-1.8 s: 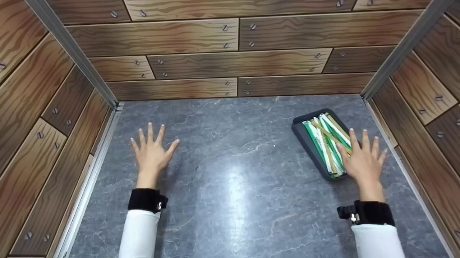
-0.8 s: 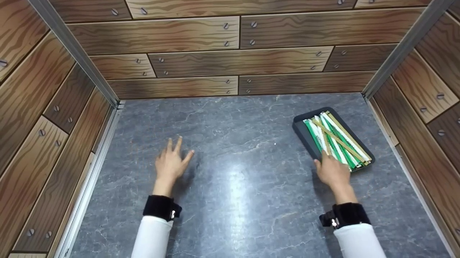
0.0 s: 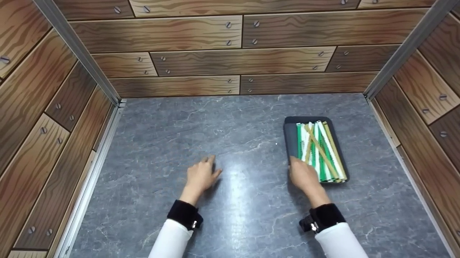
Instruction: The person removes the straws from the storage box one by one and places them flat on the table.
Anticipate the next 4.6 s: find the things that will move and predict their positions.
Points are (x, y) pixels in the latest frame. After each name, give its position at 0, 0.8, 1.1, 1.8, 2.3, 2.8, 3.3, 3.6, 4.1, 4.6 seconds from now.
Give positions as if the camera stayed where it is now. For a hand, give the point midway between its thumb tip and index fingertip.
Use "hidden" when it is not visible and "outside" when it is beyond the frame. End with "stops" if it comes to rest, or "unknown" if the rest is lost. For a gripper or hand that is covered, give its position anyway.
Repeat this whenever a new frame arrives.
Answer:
black plastic storage tray: (315, 149) (285, 157) (279, 157) (269, 161) (247, 162) (240, 163) stops
gold paper-wrapped straw: (320, 150) (320, 150) (320, 150) (320, 150) (320, 150) (320, 150) (320, 150) (246, 161) (245, 161) (232, 158)
left hand: (225, 164) (260, 162) (259, 157) (251, 155) (229, 156) (221, 157) (234, 156) (251, 162) (253, 163) (239, 163)
right hand: (294, 164) (264, 173) (258, 178) (275, 172) (285, 162) (272, 160) stops

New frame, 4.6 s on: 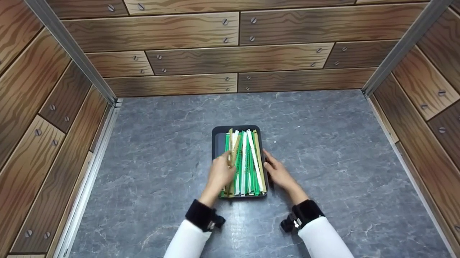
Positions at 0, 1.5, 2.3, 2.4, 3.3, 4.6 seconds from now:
gold paper-wrapped straw: (231, 160) (158, 158) (156, 166) stops
white paper-wrapped straw: (234, 143) (234, 143) (234, 143) (234, 143) (231, 156) (224, 154)
left hand: (237, 162) (168, 163) (167, 167) (167, 167) (236, 161) (228, 162)

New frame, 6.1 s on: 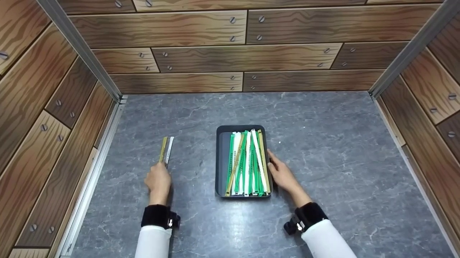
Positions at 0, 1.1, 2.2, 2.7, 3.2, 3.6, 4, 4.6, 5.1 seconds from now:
gold paper-wrapped straw: (235, 164) (235, 164) (234, 159) (218, 157) (180, 163) (172, 164) (171, 165) (171, 163) (169, 167)
left hand: (173, 171) (219, 161) (238, 171) (224, 163) (187, 170) (180, 171) (178, 172) (179, 170) (225, 167)

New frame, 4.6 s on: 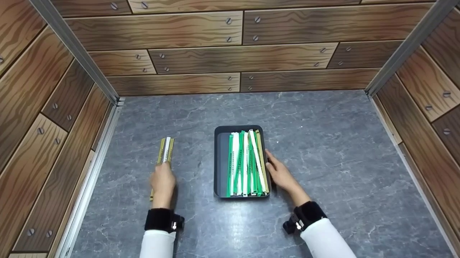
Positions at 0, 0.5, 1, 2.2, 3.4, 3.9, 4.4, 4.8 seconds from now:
green paper-wrapped straw: (229, 165) (229, 165) (231, 158) (228, 159) (168, 160) (151, 166) (153, 167) (156, 167)
left hand: (178, 172) (224, 167) (238, 170) (236, 172) (177, 168) (159, 174) (161, 174) (163, 173)

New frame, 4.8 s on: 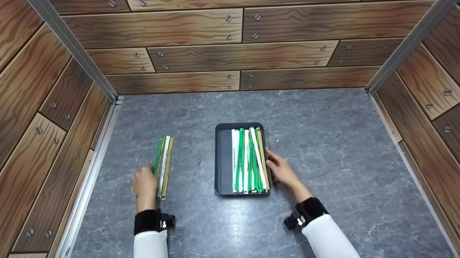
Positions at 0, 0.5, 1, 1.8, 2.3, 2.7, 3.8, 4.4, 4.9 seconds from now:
white paper-wrapped straw: (234, 161) (234, 161) (234, 161) (233, 156) (229, 156) (227, 154) (163, 161) (160, 165) (163, 165)
left hand: (163, 172) (185, 159) (235, 162) (240, 167) (237, 168) (232, 162) (171, 169) stops

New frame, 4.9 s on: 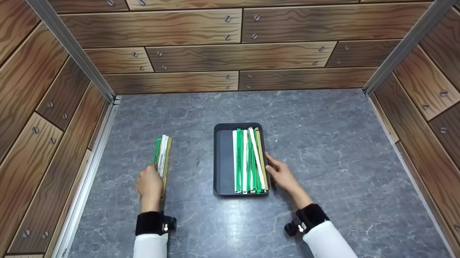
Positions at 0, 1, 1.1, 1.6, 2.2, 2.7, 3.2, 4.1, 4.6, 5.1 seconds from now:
green paper-wrapped straw: (239, 161) (239, 161) (239, 161) (239, 159) (237, 158) (232, 152) (214, 147) (173, 164) (171, 168) (170, 168)
left hand: (166, 169) (237, 170) (243, 173) (247, 171) (242, 168) (235, 167) (218, 164) (179, 178) (177, 179) (175, 178)

